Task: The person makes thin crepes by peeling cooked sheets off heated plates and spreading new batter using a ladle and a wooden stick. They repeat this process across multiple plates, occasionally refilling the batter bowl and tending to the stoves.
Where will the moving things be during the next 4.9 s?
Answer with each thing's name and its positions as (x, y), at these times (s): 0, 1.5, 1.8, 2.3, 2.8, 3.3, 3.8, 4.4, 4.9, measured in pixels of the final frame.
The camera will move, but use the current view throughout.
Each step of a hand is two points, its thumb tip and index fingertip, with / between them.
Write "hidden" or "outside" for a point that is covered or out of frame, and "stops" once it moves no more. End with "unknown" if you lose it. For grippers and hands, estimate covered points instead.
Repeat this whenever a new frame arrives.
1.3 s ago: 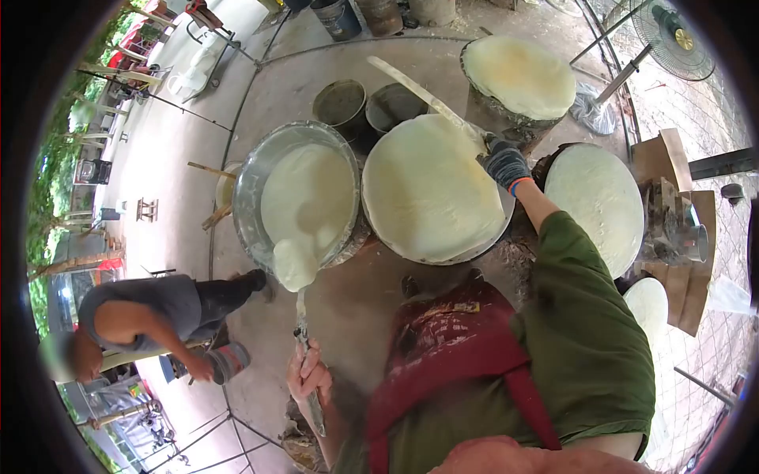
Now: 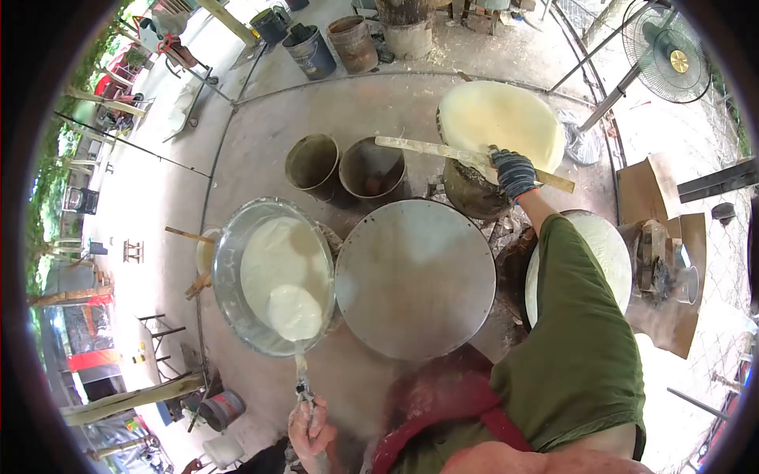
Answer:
metal ladle: (301, 370) (311, 284) (308, 304) (321, 304) (300, 304) (304, 333) (306, 358) (328, 310) (358, 380)
long wooden stick: (474, 160) (448, 334) (464, 337) (425, 320) (440, 314) (466, 281) (430, 307) (450, 266) (453, 362)
left hand: (298, 404)/(320, 402) (311, 318)/(312, 310) (312, 336)/(311, 331) (323, 330)/(325, 323) (306, 327)/(306, 327) (315, 350)/(316, 351) (320, 371)/(322, 374) (333, 335)/(325, 335) (345, 402)/(340, 397)
right hand: (499, 162)/(496, 152) (445, 347)/(461, 334) (468, 355)/(481, 338) (421, 332)/(421, 332) (446, 331)/(453, 321) (472, 303)/(471, 302) (456, 319)/(454, 318) (468, 288)/(470, 286) (463, 387)/(459, 372)

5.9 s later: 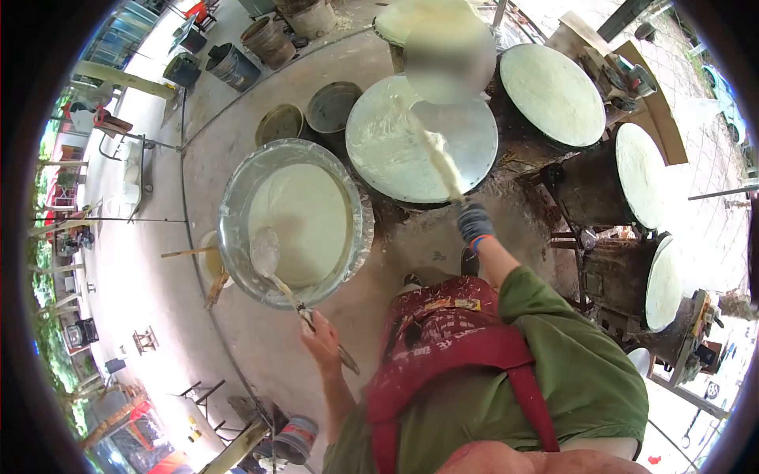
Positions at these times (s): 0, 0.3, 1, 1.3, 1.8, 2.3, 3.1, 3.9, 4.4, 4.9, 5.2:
metal ladle: (294, 302) (318, 291) (378, 261) (376, 271) (386, 242) (392, 259) (415, 150) (384, 156) (632, 225) (653, 219) (681, 227)
long wooden stick: (454, 190) (439, 211) (499, 155) (476, 95) (500, 168) (513, 128) (479, 199) (481, 214) (651, 296) (684, 256) (719, 315)
thin round crepe: (663, 282) (663, 282) (663, 282) (663, 282) (663, 282) (663, 282) (663, 282) (663, 282) (663, 282) (667, 287) (684, 312)
left hand: (315, 312)/(321, 309) (338, 300)/(343, 302) (403, 269)/(403, 268) (402, 278)/(403, 278) (409, 254)/(412, 258) (415, 268)/(421, 269) (422, 155)/(426, 161) (370, 163)/(386, 169) (620, 222)/(629, 239) (652, 223)/(650, 229) (680, 224)/(676, 234)
right hand: (450, 205)/(456, 205) (463, 222)/(467, 219) (512, 156)/(512, 158) (487, 102)/(492, 102) (511, 181)/(509, 183) (520, 147)/(514, 148) (494, 214)/(492, 209) (484, 244)/(490, 232) (647, 298)/(649, 300) (681, 270)/(682, 268) (707, 326)/(707, 329)

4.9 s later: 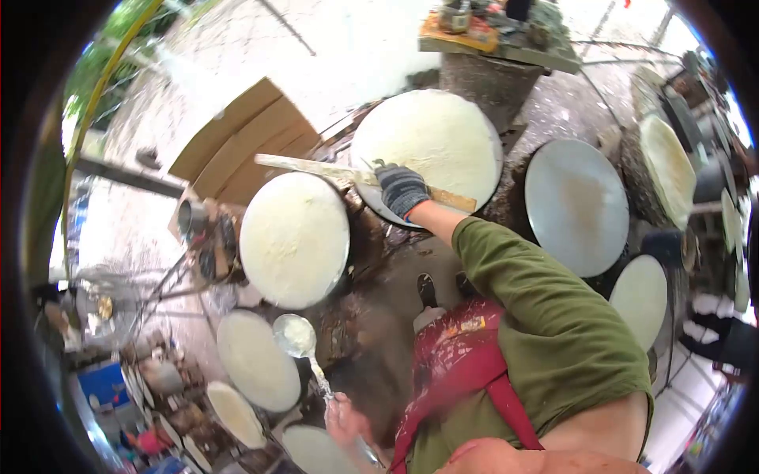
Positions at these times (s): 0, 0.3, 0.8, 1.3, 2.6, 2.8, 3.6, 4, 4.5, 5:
metal ladle: (323, 383) (309, 313) (462, 262) (533, 279) (433, 388) (436, 390) (421, 425) (361, 450) (338, 459) (360, 453)
long wooden stick: (362, 179) (446, 45) (728, 178) (691, 217) (619, 285) (659, 264) (645, 187) (551, 336) (406, 324) (370, 316)
thin round crepe: (427, 152) (459, 116) (677, 106) (666, 164) stops
round metal griddle plate: (576, 207) (576, 207) (576, 207) (576, 207) (576, 207) (600, 198) (569, 150) (475, 318) (403, 348) (367, 327)
left hand: (328, 405)/(335, 400) (305, 330)/(322, 330) (445, 289)/(468, 290) (521, 308)/(542, 305) (425, 408)/(440, 406) (430, 406)/(443, 405) (420, 441)/(432, 436) (366, 462)/(376, 457) (354, 468)/(362, 465) (370, 463)/(376, 459)
right hand: (387, 181)/(383, 173) (479, 84)/(484, 73) (724, 164)/(724, 159) (688, 209)/(691, 221) (598, 283)/(599, 278) (634, 260)/(637, 249) (645, 150)/(647, 146) (522, 334)/(522, 320) (394, 344)/(394, 342) (360, 332)/(362, 329)

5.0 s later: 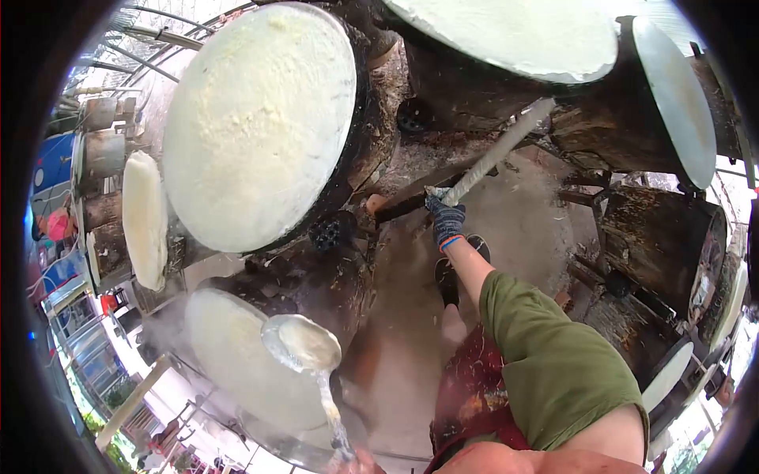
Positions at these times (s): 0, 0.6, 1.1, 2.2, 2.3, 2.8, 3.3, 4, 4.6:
metal ladle: (332, 417) (348, 382) (449, 417) outside outside (317, 452) (359, 472) outside outside
long wooden stick: (465, 184) (493, 233) (716, 215) (693, 196) (686, 207) (423, 455) outside outside outside
round metal griddle plate: (425, 196) (421, 168) stops
left hand: (347, 445)/(362, 441) (361, 409)/(375, 408) (444, 458)/(464, 450) outside outside (326, 460)/(329, 460) (358, 471)/outside outside outside
right hand: (429, 195)/(435, 193) (472, 242)/(468, 238) (689, 195)/(696, 192) (681, 181)/(678, 168) (677, 190)/(673, 179) outside/(446, 463) outside outside outside

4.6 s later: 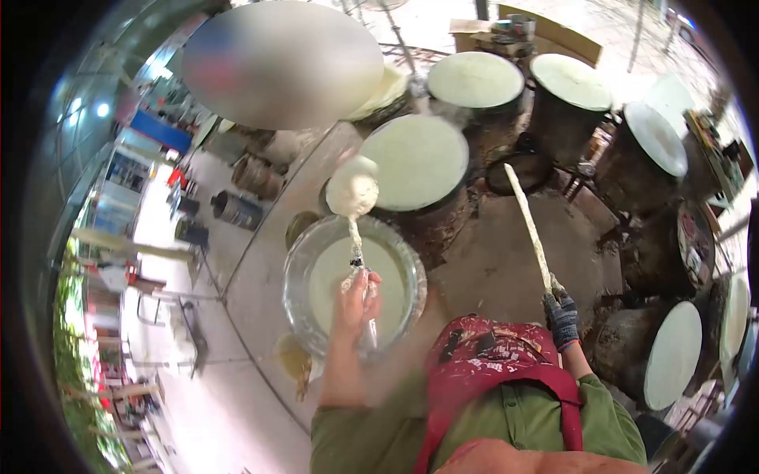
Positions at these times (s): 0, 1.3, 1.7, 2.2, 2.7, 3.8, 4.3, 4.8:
metal ladle: (357, 251) (676, 126) (657, 88) (635, 79) (631, 82) (619, 96) (626, 90) (628, 107)
long wooden stick: (541, 261) (682, 164) (670, 146) (680, 166) (667, 148) (670, 141) (670, 145) (671, 156)
left hand: (365, 272)/(381, 281) (678, 128)/(675, 132) (656, 96)/(653, 93) (636, 87)/(635, 89) (633, 88)/(631, 91) (623, 102)/(621, 105) (628, 94)/(623, 94) (626, 108)/(621, 107)
right hand: (546, 295)/(551, 279) (678, 170)/(679, 176) (671, 149)/(668, 154) (673, 163)/(672, 168) (667, 155)/(667, 156) (677, 147)/(674, 150) (680, 153)/(676, 151) (678, 164)/(674, 160)

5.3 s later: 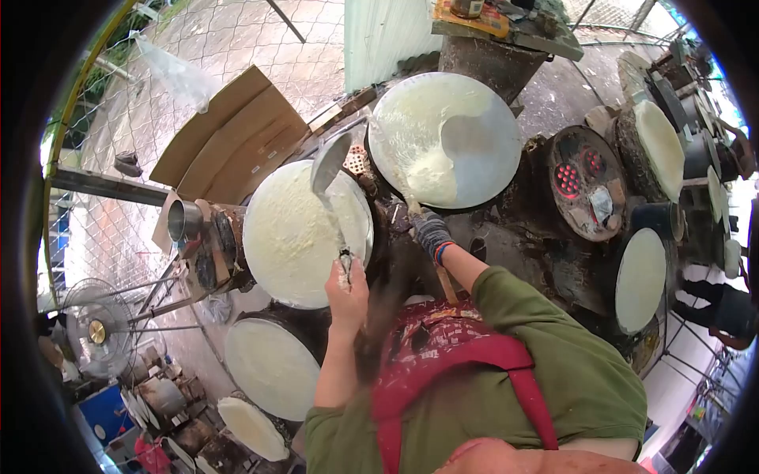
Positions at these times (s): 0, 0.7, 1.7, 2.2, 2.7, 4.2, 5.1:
metal ladle: (339, 237) (378, 272) (437, 256) (462, 245) (451, 125) (337, 404) (343, 473)
long wooden stick: (417, 219) (497, 188) (491, 113) (542, 170) (525, 183) (465, 246) (304, 321)
left hand: (358, 264)/(359, 265) (394, 283)/(400, 284) (456, 269)/(459, 271) (478, 255)/(481, 258) (455, 139)/(456, 148) (343, 414)/(359, 404) outside
right hand: (417, 212)/(419, 214) (499, 202)/(499, 207) (499, 126)/(504, 118) (542, 180)/(538, 187) (533, 194)/(530, 199) (493, 262)/(491, 245) (315, 303)/(296, 295)

